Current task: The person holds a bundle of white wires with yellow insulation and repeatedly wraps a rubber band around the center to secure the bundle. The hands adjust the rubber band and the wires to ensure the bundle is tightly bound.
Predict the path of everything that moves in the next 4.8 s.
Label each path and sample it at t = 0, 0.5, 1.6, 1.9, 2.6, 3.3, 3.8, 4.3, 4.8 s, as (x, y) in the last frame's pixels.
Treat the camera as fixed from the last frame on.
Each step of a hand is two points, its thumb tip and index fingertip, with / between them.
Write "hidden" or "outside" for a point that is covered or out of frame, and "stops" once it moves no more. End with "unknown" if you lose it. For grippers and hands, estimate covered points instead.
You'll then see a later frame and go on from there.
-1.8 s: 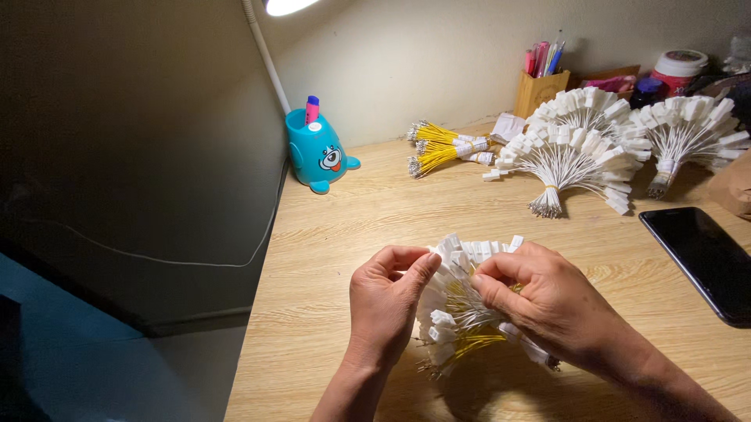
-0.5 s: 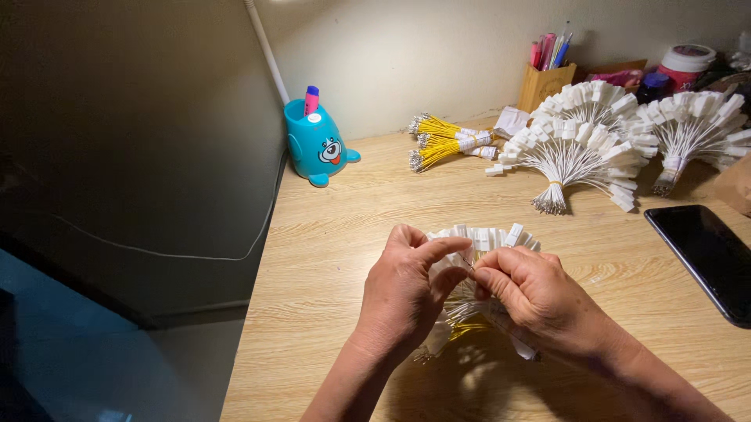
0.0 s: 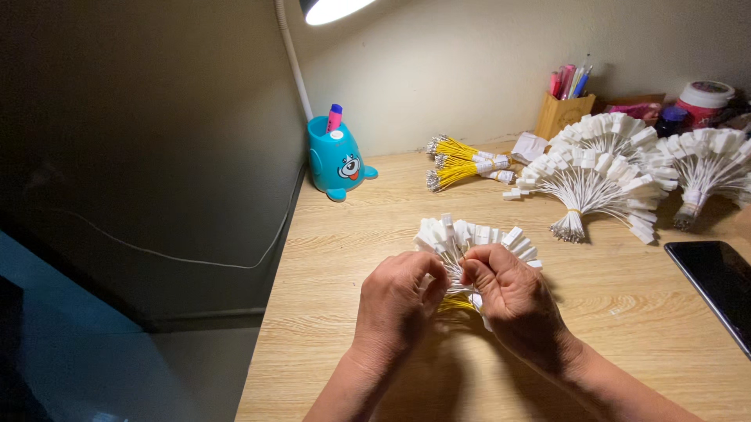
fanned bundle of white and yellow wires with white connectors: (467, 270) (427, 248) (431, 248) stops
left hand: (442, 278)/(437, 285) (400, 239)/(394, 236) (390, 234)/(387, 234) (392, 235)/(389, 235) (396, 236)/(392, 237) (396, 237)/(392, 239) (395, 235)/(388, 235) (390, 305)/(385, 260) (389, 296)/(392, 284)
right hand: (469, 265)/(464, 274) (424, 245)/(423, 253) (425, 252)/(428, 264) (426, 251)/(428, 266) (415, 249)/(418, 260) (414, 250)/(418, 259) (439, 283)/(439, 282) (433, 296)/(436, 291) (414, 292)/(423, 278)

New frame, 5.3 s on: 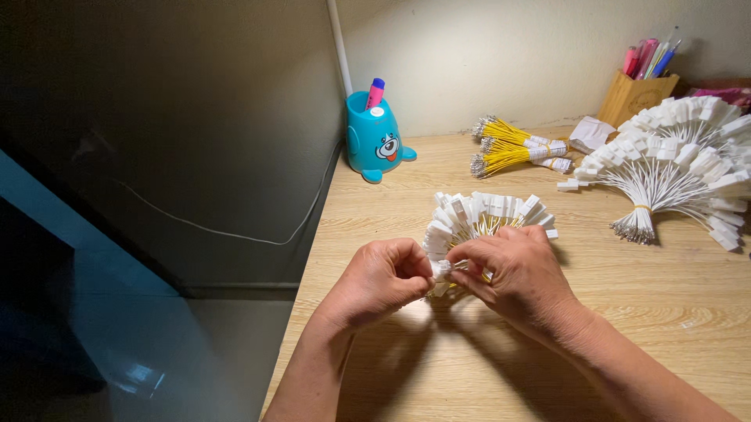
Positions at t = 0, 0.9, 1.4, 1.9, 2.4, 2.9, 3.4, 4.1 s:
left hand: (428, 287)/(434, 274) (460, 261)/(459, 243) (468, 256)/(460, 252) (454, 248)/(454, 249) (445, 207)/(440, 197) (428, 228)/(421, 217) (438, 238)/(433, 221) (445, 231)/(447, 217)
right hand: (452, 273)/(452, 263) (471, 262)/(463, 264) (465, 266)/(458, 269) (469, 268)/(469, 265) (473, 256)/(473, 266) (480, 250)/(474, 254) (477, 254)/(477, 249) (482, 248)/(478, 247)

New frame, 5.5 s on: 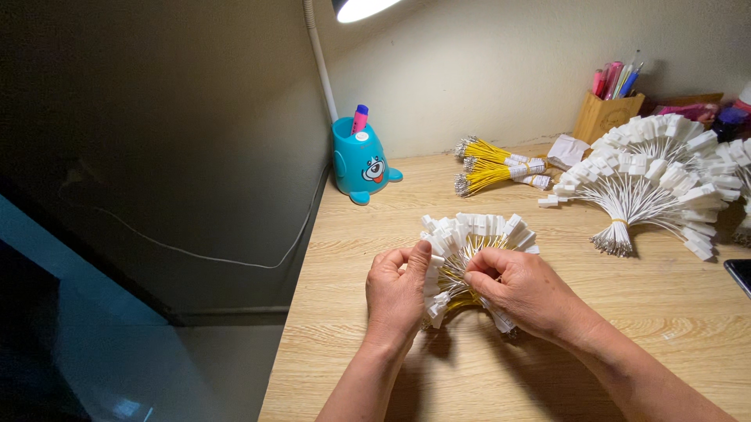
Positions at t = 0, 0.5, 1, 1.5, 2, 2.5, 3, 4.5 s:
left hand: (427, 241)/(429, 258) (433, 242)/(433, 258) (436, 244)/(436, 258) (438, 253)/(437, 262) (430, 249)/(431, 245) (426, 251)/(429, 249) (462, 276)/(457, 277) (440, 261)/(442, 249)
right hand: (471, 281)/(469, 283) (468, 274)/(466, 277) (459, 271)/(457, 275) (457, 272)/(460, 281) (461, 285)/(469, 285) (453, 285)/(463, 283) (463, 286)/(472, 286) (468, 281)/(476, 291)

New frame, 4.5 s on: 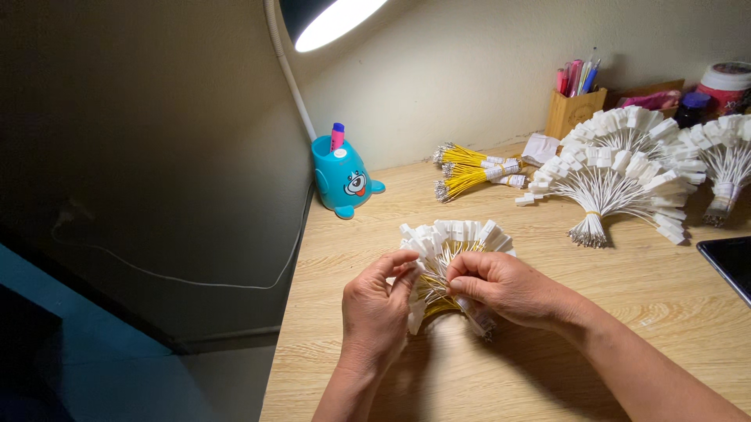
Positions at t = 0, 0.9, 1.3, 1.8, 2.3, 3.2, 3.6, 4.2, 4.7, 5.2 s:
left hand: (417, 269)/(418, 257) (414, 277)/(412, 261) (413, 275)/(414, 263) (423, 280)/(424, 265) (424, 279)/(423, 267) (434, 282)/(431, 267) (417, 294)/(381, 246) (417, 309)/(404, 251) (417, 291)/(404, 257) (389, 291)/(395, 236)
right hand: (448, 286)/(456, 295) (443, 281)/(446, 289) (443, 284)/(449, 291) (445, 286)/(448, 291) (445, 283)/(450, 288) (438, 285)/(440, 287) (448, 296)/(448, 294) (442, 309)/(451, 307) (439, 314)/(447, 307) (444, 296)/(445, 300)

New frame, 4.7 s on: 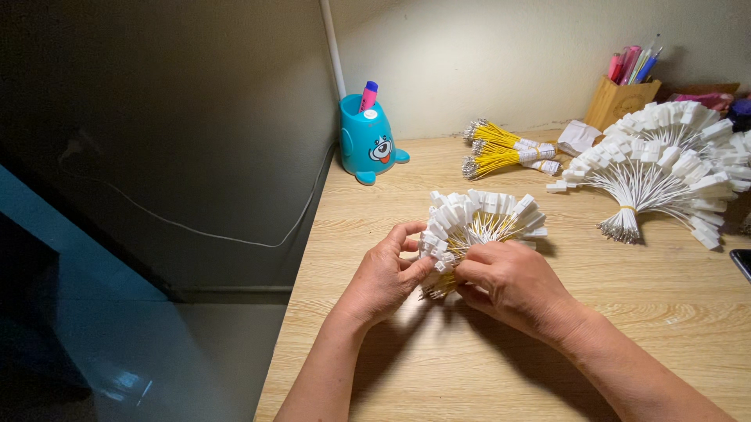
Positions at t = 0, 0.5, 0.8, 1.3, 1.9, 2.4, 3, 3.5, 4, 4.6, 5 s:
left hand: (442, 263)/(431, 227) (417, 258)/(429, 203) (463, 260)/(459, 251) (471, 272)/(459, 261) (467, 257)/(465, 249) (469, 255)/(464, 253) (433, 224)/(427, 205) (443, 233)/(444, 212) (446, 243)/(457, 224) (429, 264)/(438, 258) (416, 220)/(419, 217)
right hand: (458, 289)/(468, 283) (468, 271)/(469, 275) (465, 270)/(468, 273) (471, 267)/(468, 262) (472, 268)/(469, 272) (468, 269)/(468, 270) (472, 263)/(471, 263) (473, 263)/(473, 263) (473, 263)/(478, 269) (472, 264)/(478, 270) (466, 271)/(470, 274)

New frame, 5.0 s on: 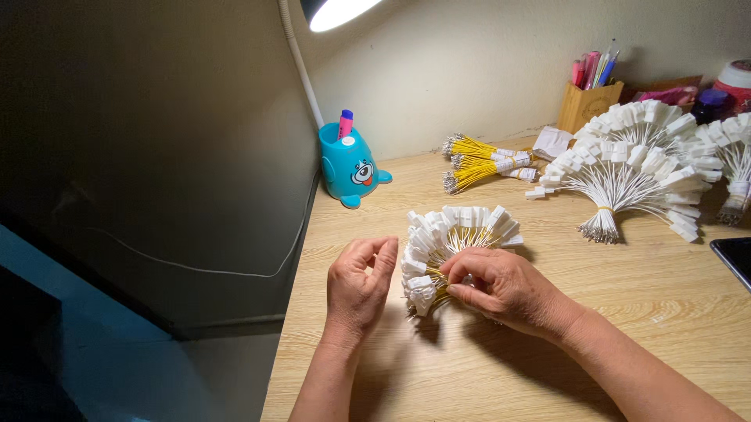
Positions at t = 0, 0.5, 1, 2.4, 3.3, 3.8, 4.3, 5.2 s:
left hand: (394, 243)/(398, 239) (418, 253)/(411, 245) (447, 263)/(439, 267) (426, 253)/(421, 241) (427, 250)/(424, 238) stops
right hand: (448, 288)/(453, 291) (447, 289)/(453, 293) (455, 284)/(464, 288) (453, 276)/(455, 277) (453, 271)/(460, 273) (451, 268)/(462, 274) (450, 271)/(458, 272) (450, 268)/(453, 268)

